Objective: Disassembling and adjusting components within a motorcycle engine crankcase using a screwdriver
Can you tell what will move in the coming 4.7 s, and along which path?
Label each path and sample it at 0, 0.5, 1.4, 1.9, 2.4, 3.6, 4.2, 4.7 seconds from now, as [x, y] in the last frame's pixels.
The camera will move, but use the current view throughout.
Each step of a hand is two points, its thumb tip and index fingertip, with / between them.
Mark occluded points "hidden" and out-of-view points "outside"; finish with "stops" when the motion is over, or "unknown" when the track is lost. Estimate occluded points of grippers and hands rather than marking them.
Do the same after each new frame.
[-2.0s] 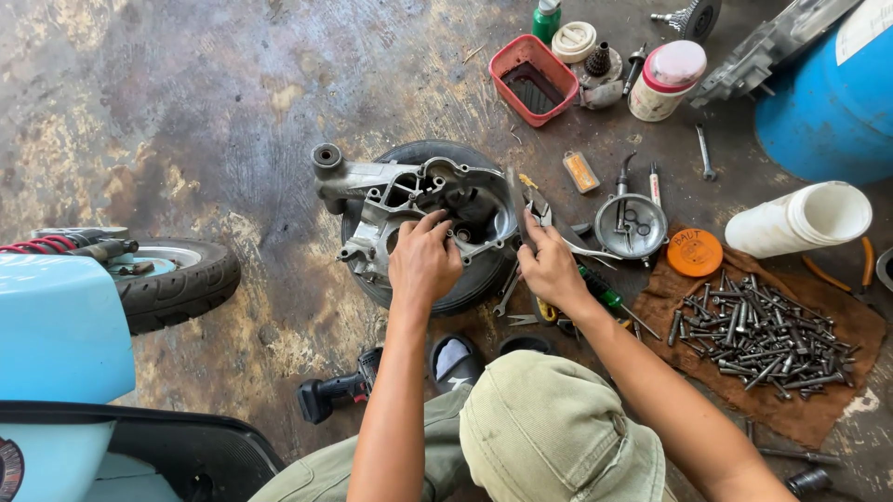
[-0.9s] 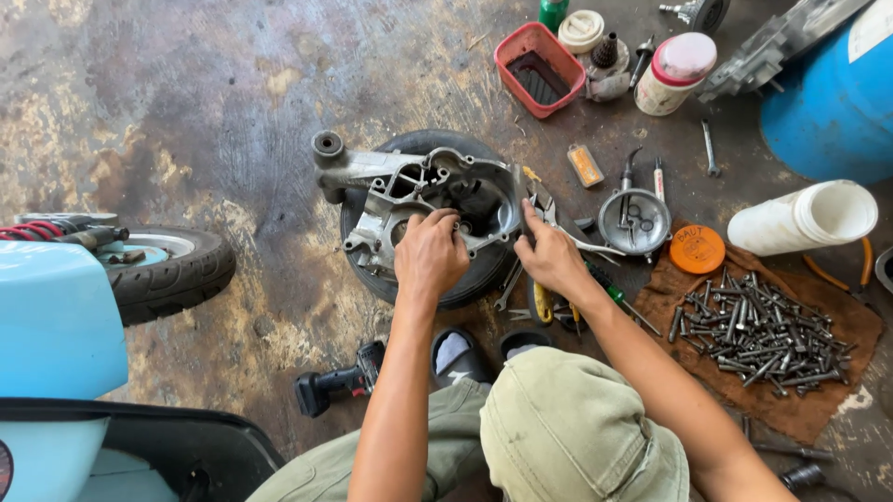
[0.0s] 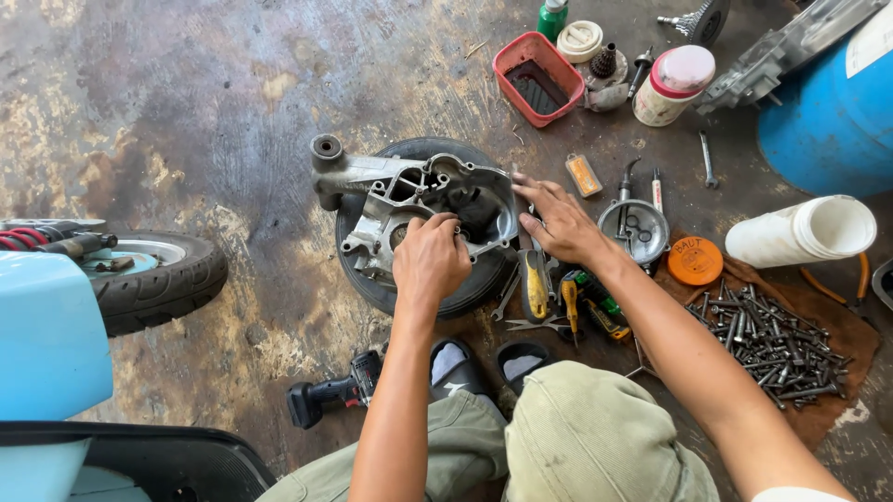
flat metal file with yellow handle: [526, 240] [523, 239] [520, 239] [521, 246] [516, 260] [515, 254] [506, 269] [490, 278]
right hand: [522, 219]/[518, 194] [518, 221]/[515, 183] [519, 219]/[519, 184] [519, 222]/[519, 187] [516, 233]/[517, 197] [515, 230]/[522, 195] [510, 235]/[518, 201] [501, 240]/[513, 208]

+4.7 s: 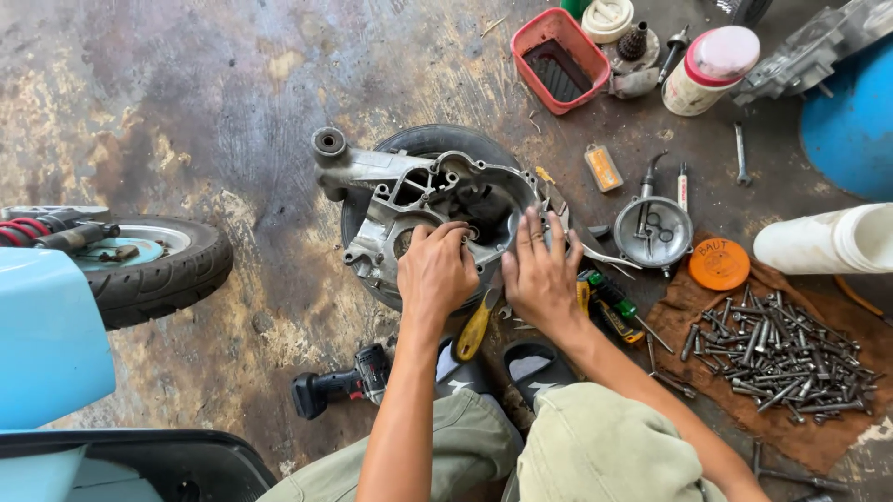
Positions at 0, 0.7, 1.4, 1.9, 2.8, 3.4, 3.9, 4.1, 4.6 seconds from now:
flat metal file with yellow handle: [498, 286] [501, 281] [540, 276] [592, 271] [556, 278] [605, 260] [576, 271] [558, 269] [551, 282]
left hand: [464, 250]/[466, 237] [467, 249]/[469, 235] [465, 248]/[468, 234] [465, 239]/[465, 226] [465, 240]/[465, 229] [466, 261]/[469, 203] [459, 251]/[476, 241] [461, 247]/[468, 243] [467, 250]/[474, 252]
right hand: [510, 246]/[524, 211] [508, 249]/[519, 214] [531, 252]/[540, 201] [585, 251]/[581, 232] [531, 289]/[508, 237] [607, 231]/[599, 218] [575, 272]/[571, 227] [564, 295]/[547, 241] [549, 298]/[535, 259]

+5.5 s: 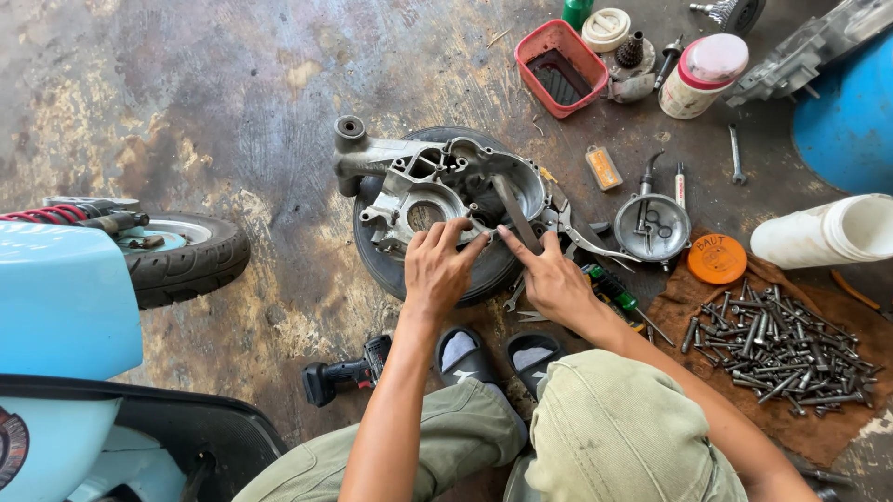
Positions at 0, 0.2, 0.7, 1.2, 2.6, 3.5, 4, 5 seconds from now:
flat metal file with yellow handle: [534, 248] [533, 247] [530, 258] [552, 280] [577, 226] [531, 167] [515, 295] [495, 335]
left hand: [466, 238]/[484, 237] [466, 239]/[483, 236] [473, 237]/[474, 223] [475, 239]/[458, 224] [470, 250]/[455, 228] [482, 251]/[462, 230] [467, 254]/[450, 236] [466, 258]/[456, 242]
right hand: [530, 268]/[503, 234] [528, 265]/[500, 231] [529, 269]/[514, 226] [550, 297]/[530, 262] [593, 241]/[568, 216] [529, 186]/[511, 147] [507, 291]/[502, 250] [485, 329]/[479, 285]

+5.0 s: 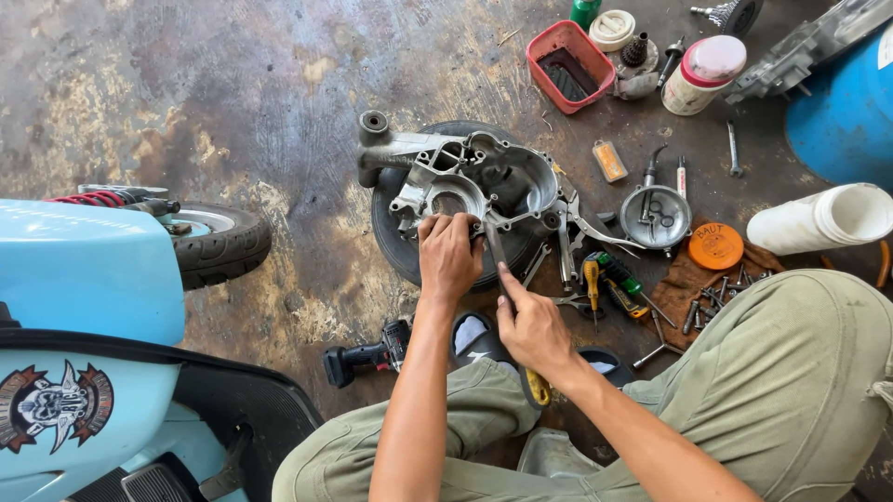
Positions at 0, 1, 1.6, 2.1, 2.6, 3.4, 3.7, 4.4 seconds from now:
right hand: [504, 303]/[497, 263] [493, 300]/[493, 251] [494, 279]/[501, 229] [501, 275]/[508, 225] [496, 260]/[498, 223] [495, 264]/[498, 228] [497, 261]/[504, 226] [497, 259]/[506, 226]

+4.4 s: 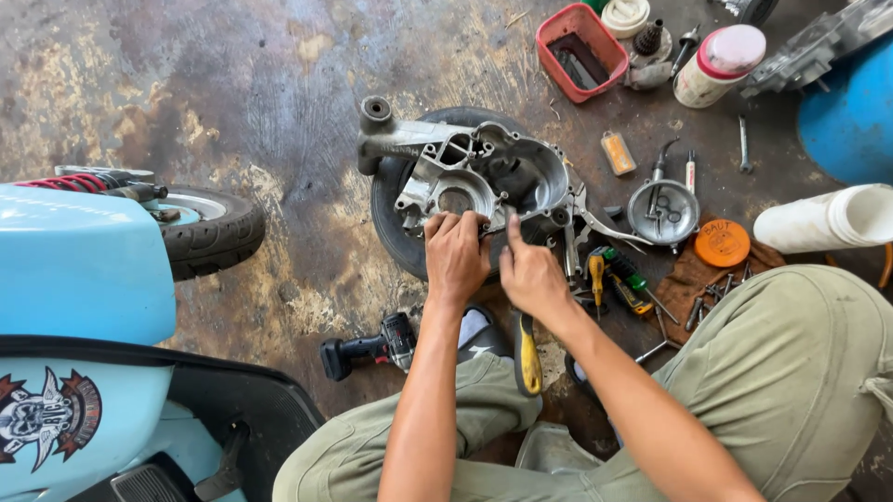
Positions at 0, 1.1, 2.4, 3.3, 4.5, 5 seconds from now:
flat metal file with yellow handle: [520, 303] [534, 290] [540, 286] [546, 281] [535, 297] [543, 285]
right hand: [504, 258]/[513, 223] [517, 247]/[523, 208] [520, 246]/[523, 206] [525, 244]/[526, 205] [523, 250]/[530, 210] [531, 244]/[537, 205]

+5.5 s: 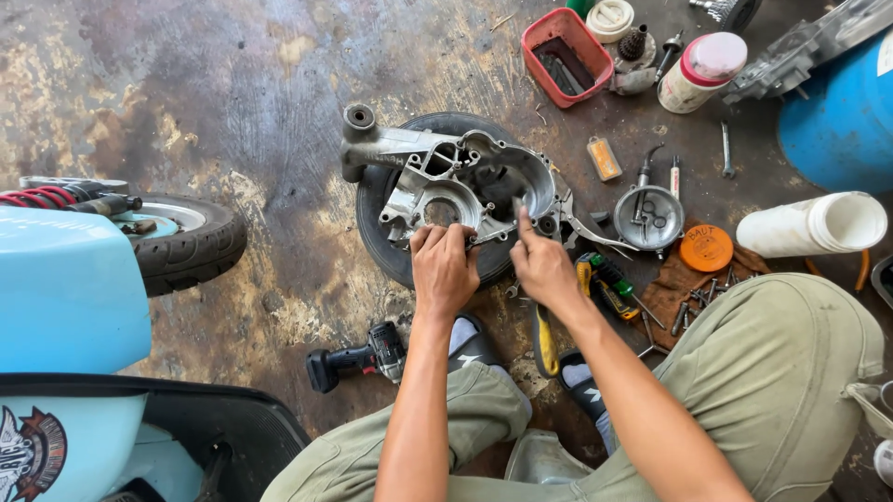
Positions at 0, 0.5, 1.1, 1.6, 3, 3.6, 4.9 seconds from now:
flat metal file with yellow handle: [533, 286] [524, 299] [527, 293] [523, 300] [518, 303] [520, 300] [523, 298]

